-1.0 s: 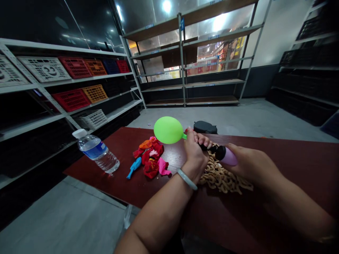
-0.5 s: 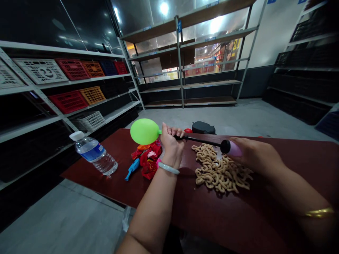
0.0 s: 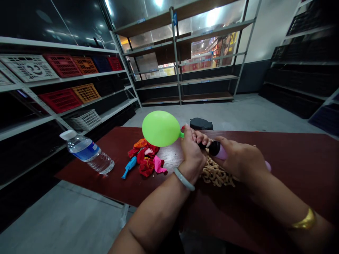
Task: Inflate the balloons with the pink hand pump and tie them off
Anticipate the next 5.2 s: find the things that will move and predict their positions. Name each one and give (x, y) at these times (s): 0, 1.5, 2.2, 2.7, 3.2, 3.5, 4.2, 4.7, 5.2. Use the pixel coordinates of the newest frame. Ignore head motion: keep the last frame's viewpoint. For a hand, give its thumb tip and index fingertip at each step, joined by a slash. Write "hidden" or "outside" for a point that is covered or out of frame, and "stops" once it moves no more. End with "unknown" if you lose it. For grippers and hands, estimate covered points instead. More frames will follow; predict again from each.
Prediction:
green balloon: (161, 128) (136, 128) (157, 127) (143, 131) (156, 128) (136, 122) (157, 136) (134, 131) (157, 130)
pink hand pump: (221, 151) (230, 146) (221, 151) (230, 154) (226, 153) (226, 150) (224, 151) (232, 146) (225, 151)
left hand: (185, 123)/(192, 138) (160, 117)/(167, 131) (185, 122)/(193, 138) (168, 119)/(172, 133) (191, 123)/(200, 140) (170, 117)/(176, 132) (190, 124)/(198, 141) (161, 118)/(166, 130) (189, 125)/(199, 140)
right hand: (213, 153)/(218, 139) (220, 150)/(224, 137) (210, 154)/(215, 143) (219, 161)/(221, 150) (210, 159)/(212, 143) (214, 156)/(216, 143) (211, 155)/(215, 144) (221, 152)/(225, 138) (213, 155)/(219, 144)

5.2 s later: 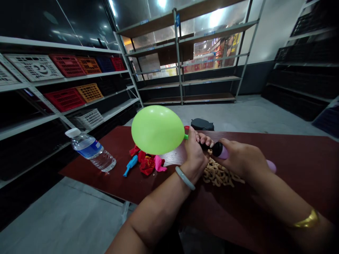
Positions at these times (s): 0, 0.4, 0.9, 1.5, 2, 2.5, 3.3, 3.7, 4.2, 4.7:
green balloon: (158, 130) (140, 124) (150, 124) (134, 121) (151, 127) (145, 131) (156, 129) (138, 127) (156, 131) (158, 130)
pink hand pump: (224, 152) (227, 149) (225, 151) (232, 147) (226, 149) (226, 149) (222, 151) (229, 148) (227, 151) (227, 151)
left hand: (189, 125)/(199, 140) (171, 120)/(177, 133) (183, 124)/(189, 137) (168, 120)/(173, 132) (182, 125)/(188, 137) (176, 122)/(182, 134) (188, 127)/(198, 141) (167, 120)/(175, 131) (184, 124)/(192, 137) (188, 125)/(196, 138)
right hand: (212, 155)/(218, 145) (216, 153)/(220, 140) (214, 155)/(218, 144) (221, 152)/(223, 138) (216, 152)/(221, 142) (215, 153)/(218, 141) (213, 155)/(216, 144) (220, 152)/(222, 140) (216, 154)/(221, 144) (217, 156)/(219, 145)

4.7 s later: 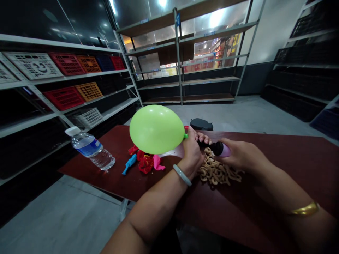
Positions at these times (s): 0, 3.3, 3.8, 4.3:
green balloon: (157, 129) (222, 98) (220, 86) (185, 112)
pink hand pump: (225, 150) (293, 161) stops
left hand: (187, 124)/(194, 137) (227, 142)/(225, 149) (200, 121)/(200, 132) (187, 121)/(188, 127)
right hand: (215, 155)/(217, 145) (220, 140)/(223, 145) (212, 138)/(212, 140) unknown

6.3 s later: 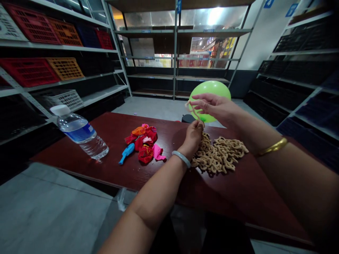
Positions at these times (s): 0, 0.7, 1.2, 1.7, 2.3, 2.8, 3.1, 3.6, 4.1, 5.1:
green balloon: (211, 95) (242, 84) (204, 99) (226, 114) (221, 104) (222, 103) (224, 104) (223, 106) (232, 106) (225, 105)
tan rubber band: (192, 110) (203, 118) (210, 124) (215, 129) (219, 132) (222, 132) (221, 132) (223, 131) (220, 131) (220, 129)
left hand: (205, 121)/(202, 127) (218, 126)/(209, 128) (212, 120)/(209, 125) (218, 126)/(217, 131) (221, 130)/(223, 134) (224, 129)/(223, 134) (221, 130)/(220, 135) (228, 128)/(223, 136) (222, 126)/(220, 133) (220, 127)/(219, 133)
right hand: (197, 104)/(194, 102) (208, 127)/(205, 129) (216, 124)/(217, 129) (221, 131)/(218, 131) (224, 130)/(224, 131) (227, 130)/(227, 129) (225, 130)/(225, 131) (225, 129)/(226, 129) (227, 130)/(227, 131) (223, 128)/(221, 131)

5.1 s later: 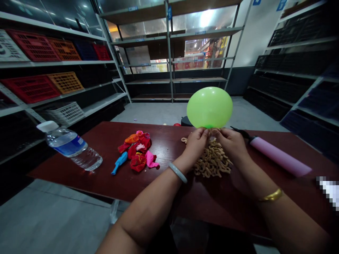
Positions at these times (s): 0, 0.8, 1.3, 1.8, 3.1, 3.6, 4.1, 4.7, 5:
green balloon: (209, 108) (175, 122) (159, 128) hidden hidden hidden hidden hidden hidden
pink hand pump: (273, 152) (273, 152) (273, 152) (273, 152) hidden (213, 138) (215, 139) stops
pink balloon: (151, 160) (151, 160) (149, 162) hidden (183, 126) (175, 124) (175, 127) (177, 127) (180, 126)
left hand: (209, 130)/(209, 136) (197, 127)/(196, 123) (205, 131)/(216, 125) (193, 121)/(185, 113) (183, 123)/(184, 121) (174, 123)/(177, 122) (179, 121)/(183, 123) (188, 121)/(188, 123) (193, 122)/(193, 124)

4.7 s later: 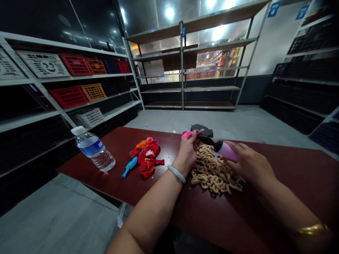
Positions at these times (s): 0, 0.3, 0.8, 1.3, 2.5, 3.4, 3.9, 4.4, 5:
pink hand pump: (228, 151) (228, 153) (230, 151) (228, 153) (220, 158) (220, 157) (230, 156) stops
pink balloon: (186, 135) (190, 135) (189, 133) (187, 133) (178, 142) (169, 144) (163, 137) (177, 141) (180, 134)
left hand: (197, 131)/(198, 133) (202, 132)/(203, 134) (197, 129)/(203, 131) (197, 128)/(199, 132) (184, 130)/(192, 137) (182, 128)/(185, 141) (184, 129)/(183, 140) (197, 131)/(203, 139) (187, 127)/(198, 130)
right hand: (226, 157)/(225, 142) (225, 159)/(224, 144) (224, 155)/(226, 140) (221, 158)/(223, 143) (217, 162)/(215, 147) (219, 162)/(217, 146) (232, 161)/(228, 145) unknown

